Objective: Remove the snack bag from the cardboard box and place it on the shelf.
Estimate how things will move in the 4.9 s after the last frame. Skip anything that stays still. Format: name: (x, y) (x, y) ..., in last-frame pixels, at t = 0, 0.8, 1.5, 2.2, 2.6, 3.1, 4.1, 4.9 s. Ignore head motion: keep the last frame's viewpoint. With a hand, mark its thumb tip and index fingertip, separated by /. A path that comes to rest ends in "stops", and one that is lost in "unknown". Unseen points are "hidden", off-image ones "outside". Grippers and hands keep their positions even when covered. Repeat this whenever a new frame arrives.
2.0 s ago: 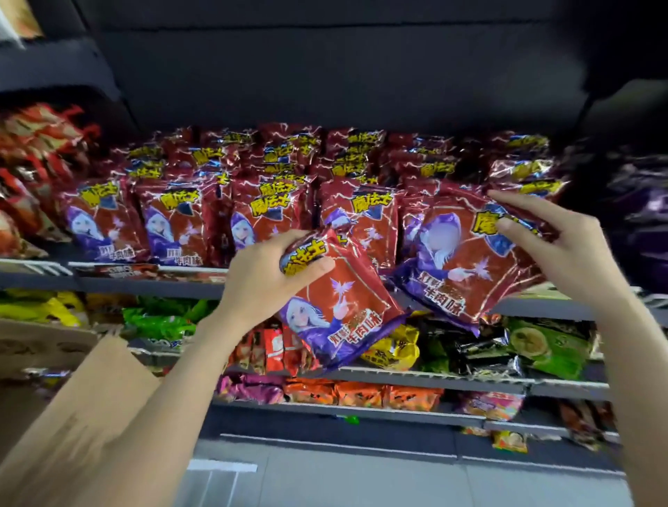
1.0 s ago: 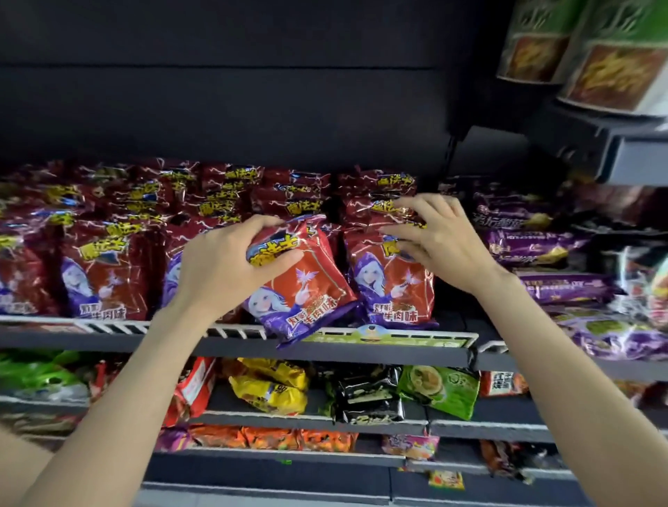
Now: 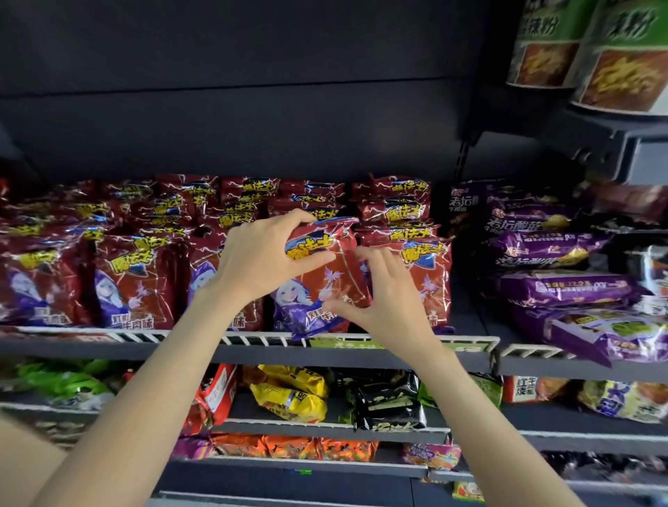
red and purple snack bag: (316, 280) (383, 253) (401, 281) (409, 287) stops
red and purple snack bag: hidden (301, 272) (313, 277) (310, 282) stops
left hand: (335, 249)/(313, 216) (287, 280)/(276, 251) (319, 301)/(275, 246) (315, 295)/(270, 241) (185, 313)/(190, 302) outside outside outside
right hand: (322, 300)/(351, 252) (387, 260)/(414, 247) (394, 304)/(426, 267) (402, 281)/(443, 243) (254, 297)/(250, 278) outside outside outside

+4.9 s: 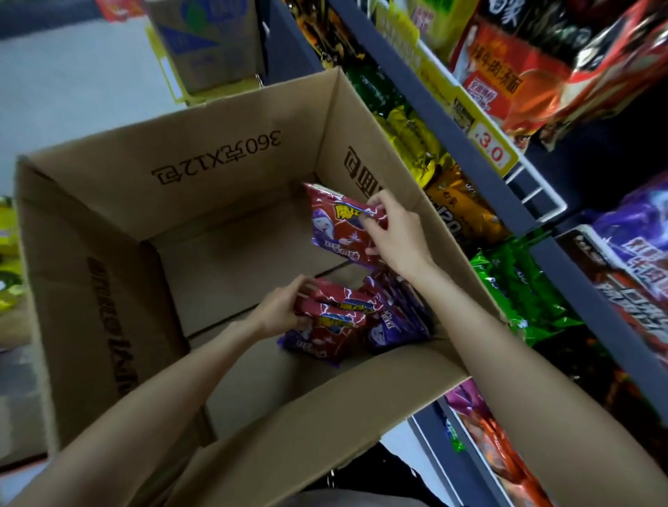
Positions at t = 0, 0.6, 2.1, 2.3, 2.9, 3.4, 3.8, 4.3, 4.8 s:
red and purple snack bag: (344, 225) (444, 218) outside outside outside outside outside outside outside
red and purple snack bag: (322, 329) (297, 282) outside outside outside outside outside outside outside
red and purple snack bag: (347, 300) (330, 233) outside outside outside outside outside outside outside
left hand: (309, 320)/(316, 284) (292, 257)/(297, 238) outside outside outside outside outside outside unknown
right hand: (359, 214)/(365, 210) (501, 194)/(492, 211) outside outside outside outside outside outside unknown

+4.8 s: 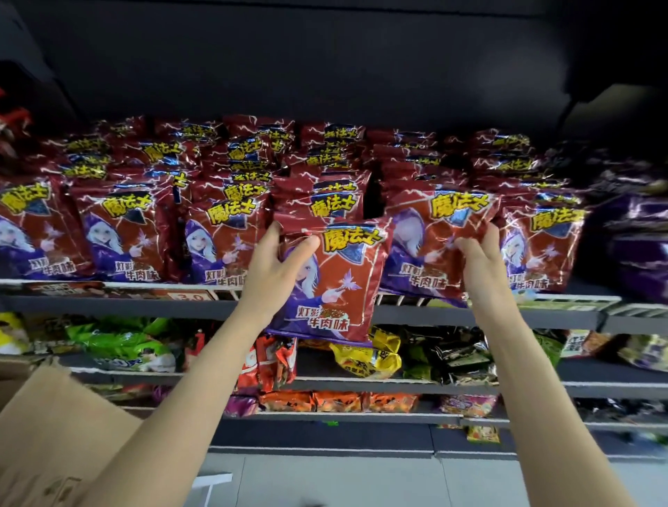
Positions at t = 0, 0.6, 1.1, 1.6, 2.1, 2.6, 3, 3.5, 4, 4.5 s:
red and purple snack bag: (332, 280) (387, 294) (391, 287) (380, 290) (277, 226) (218, 235) (221, 239) (222, 237) (212, 236) (212, 236)
red and purple snack bag: (438, 243) (423, 223) (428, 228) (438, 245) stops
left hand: (316, 237)/(314, 223) (394, 246)/(393, 236) (392, 239)/(392, 230) (367, 246)/(356, 228) (217, 260)/(216, 186) (170, 226)/(208, 165) (223, 248)/(241, 186) (227, 241)/(234, 178) (222, 219)/(232, 162) outside
right hand: (455, 235)/(459, 216) (438, 261)/(452, 240) (432, 262)/(457, 238) (387, 302)/(415, 233) (291, 237)/(318, 181) (246, 260)/(241, 191) (223, 260)/(230, 195) (218, 270)/(237, 191) (207, 267)/(230, 194) (24, 285)/(25, 284)

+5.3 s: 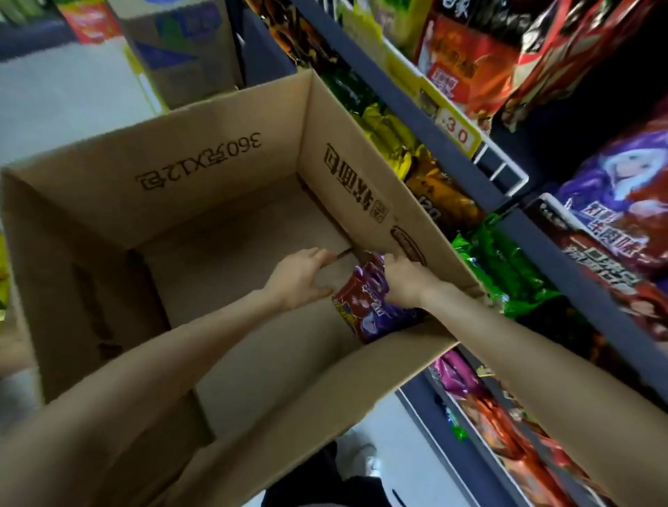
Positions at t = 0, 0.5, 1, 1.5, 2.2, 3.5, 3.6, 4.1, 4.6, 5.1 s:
red and purple snack bag: hidden (359, 264) (335, 253) (398, 159) outside outside stops
red and purple snack bag: hidden hidden (336, 261) (375, 159) (585, 240) outside outside outside outside (661, 187)
red and purple snack bag: (371, 303) (352, 290) (330, 287) (337, 220) (499, 251) (621, 223) (625, 207) (561, 225) (529, 216) (525, 199)
left hand: (335, 286)/(335, 252) (348, 286)/(348, 260) (318, 274)/(314, 251) (329, 174)/(324, 153) (519, 182)/(522, 164) outside outside (639, 173)/(578, 154) (575, 165)/(583, 159) (565, 143)/(569, 135)
right hand: (386, 289)/(386, 260) (367, 296)/(362, 254) (358, 273)/(339, 237) (414, 190)/(409, 179) outside outside outside outside (665, 202)/outside (627, 205)/outside

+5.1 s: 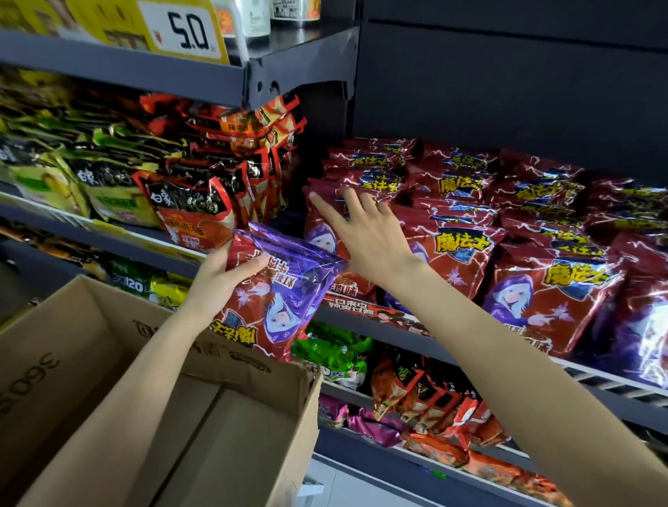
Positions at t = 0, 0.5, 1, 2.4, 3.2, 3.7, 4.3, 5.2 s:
red and purple snack bag: (339, 246) (361, 231) (361, 231) (361, 231) (361, 231) (361, 231) (361, 231) hidden
red and purple snack bag: (269, 298) (289, 299) (328, 301) outside outside outside outside outside
red and purple snack bag: (303, 246) (347, 266) (393, 267) (571, 311) (644, 307) outside outside (663, 334)
left hand: (265, 256)/(267, 249) (279, 258)/(280, 246) (314, 245)/(318, 242) (644, 341)/(583, 308) outside/(645, 263) outside outside outside
right hand: (334, 263)/(317, 184) (346, 290)/(363, 243) (388, 299)/(387, 268) outside outside outside outside outside

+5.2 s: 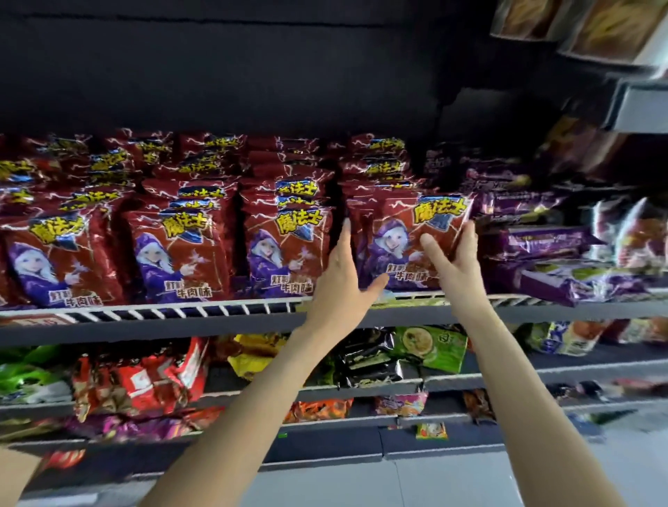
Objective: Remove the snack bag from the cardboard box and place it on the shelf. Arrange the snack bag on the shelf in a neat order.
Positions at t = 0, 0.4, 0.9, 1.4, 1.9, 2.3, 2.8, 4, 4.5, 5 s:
red and purple snack bag: (415, 240) (391, 245) (394, 253) stops
left hand: (391, 272)/(350, 213) (379, 273)/(337, 214) (346, 255)/(355, 237) (266, 145)/(272, 144) (278, 140)/(286, 130) (292, 143)/(291, 140) (300, 135)/(301, 134) (220, 140)/(225, 132) (244, 140)/(246, 135) (160, 123)/(166, 110)
right hand: (421, 231)/(438, 214) (396, 246)/(422, 208) (439, 230)/(442, 205) (360, 124)/(349, 121) (354, 121)/(342, 116) (351, 140)/(342, 134) (356, 130)/(348, 127) (288, 132)/(285, 130) (292, 127)/(294, 131) (244, 125)/(238, 119)

